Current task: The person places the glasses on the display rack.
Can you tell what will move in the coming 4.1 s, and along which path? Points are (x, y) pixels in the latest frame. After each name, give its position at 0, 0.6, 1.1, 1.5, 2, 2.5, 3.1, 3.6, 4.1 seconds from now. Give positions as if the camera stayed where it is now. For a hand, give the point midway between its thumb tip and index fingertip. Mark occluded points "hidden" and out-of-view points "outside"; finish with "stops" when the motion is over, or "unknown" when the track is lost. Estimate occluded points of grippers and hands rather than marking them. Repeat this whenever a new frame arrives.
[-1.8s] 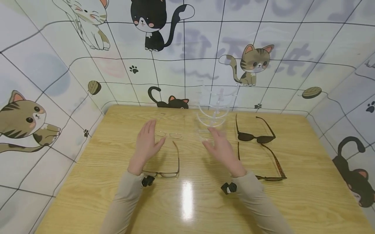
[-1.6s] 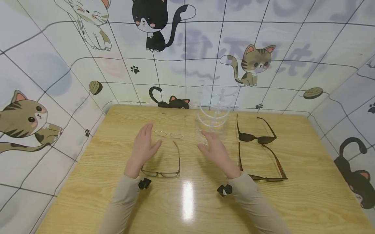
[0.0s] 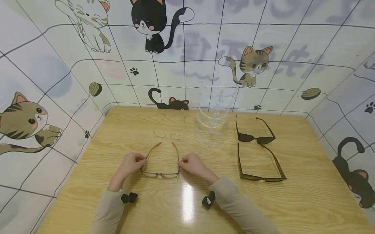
thin dark-framed glasses with brown arms: (160, 174) (164, 176) (178, 172) (190, 168) (200, 164) (206, 160) (210, 149) (211, 137) (211, 131)
left hand: (148, 161) (152, 160) (165, 155) (177, 151) (186, 148) (192, 145) (196, 135) (197, 126) (198, 122)
right hand: (183, 167) (185, 169) (200, 166) (212, 161) (222, 158) (228, 152) (230, 141) (230, 130) (230, 124)

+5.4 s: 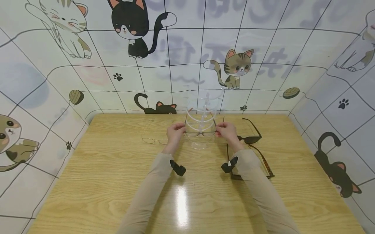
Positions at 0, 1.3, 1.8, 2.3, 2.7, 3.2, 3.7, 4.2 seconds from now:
left hand: (187, 126) (168, 125) (159, 127) (148, 129) (141, 131) stops
right hand: (219, 127) (204, 134) (197, 135) (186, 137) (177, 138) (175, 139) stops

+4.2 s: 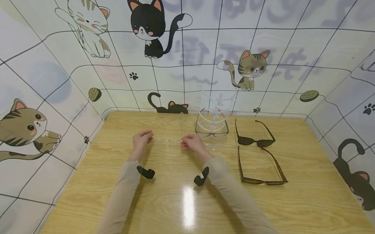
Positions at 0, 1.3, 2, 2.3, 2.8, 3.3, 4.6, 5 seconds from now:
clear glasses with thin gold frame: (167, 140) (184, 146) (196, 147) (200, 147) (205, 149) (211, 141) (213, 125) (213, 125)
left hand: (154, 132) (169, 135) (181, 135) (186, 135) (190, 136) (196, 131) (200, 118) (200, 119)
right hand: (184, 139) (205, 146) (219, 148) (222, 148) (227, 150) (232, 141) (234, 123) (233, 123)

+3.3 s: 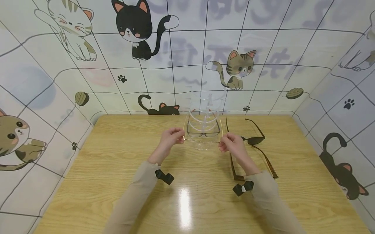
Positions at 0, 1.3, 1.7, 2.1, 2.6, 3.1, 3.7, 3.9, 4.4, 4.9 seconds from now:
clear glasses with thin gold frame: (202, 141) (204, 125) stops
left hand: (187, 132) (191, 118) (191, 119) (190, 119) (190, 121) (190, 126) (194, 136) (197, 137) (204, 143) (212, 148)
right hand: (223, 140) (224, 122) (224, 123) (224, 122) (229, 121) (233, 125) (237, 134) (240, 137) (246, 143) (253, 149)

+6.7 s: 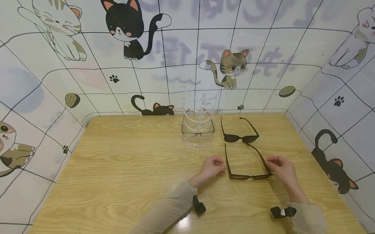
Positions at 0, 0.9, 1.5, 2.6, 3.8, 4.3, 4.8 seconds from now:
brown tortoiseshell sunglasses: (251, 176) (251, 176) (250, 176) (247, 172) (236, 154) (223, 146) (214, 134)
left hand: (228, 166) (232, 170) (232, 168) (227, 160) (213, 143) (200, 136) (191, 125)
right hand: (269, 160) (269, 164) (269, 165) (267, 160) (257, 141) (243, 132) (233, 121)

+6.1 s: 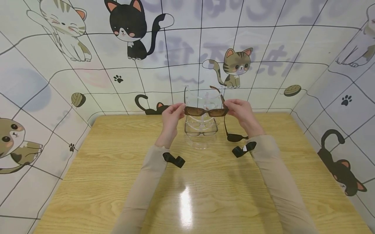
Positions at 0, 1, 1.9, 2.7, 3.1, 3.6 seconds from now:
left hand: (187, 105) (187, 107) (186, 110) (192, 123) (201, 128) (214, 133)
right hand: (227, 103) (226, 104) (231, 107) (237, 118) (241, 122) (249, 128)

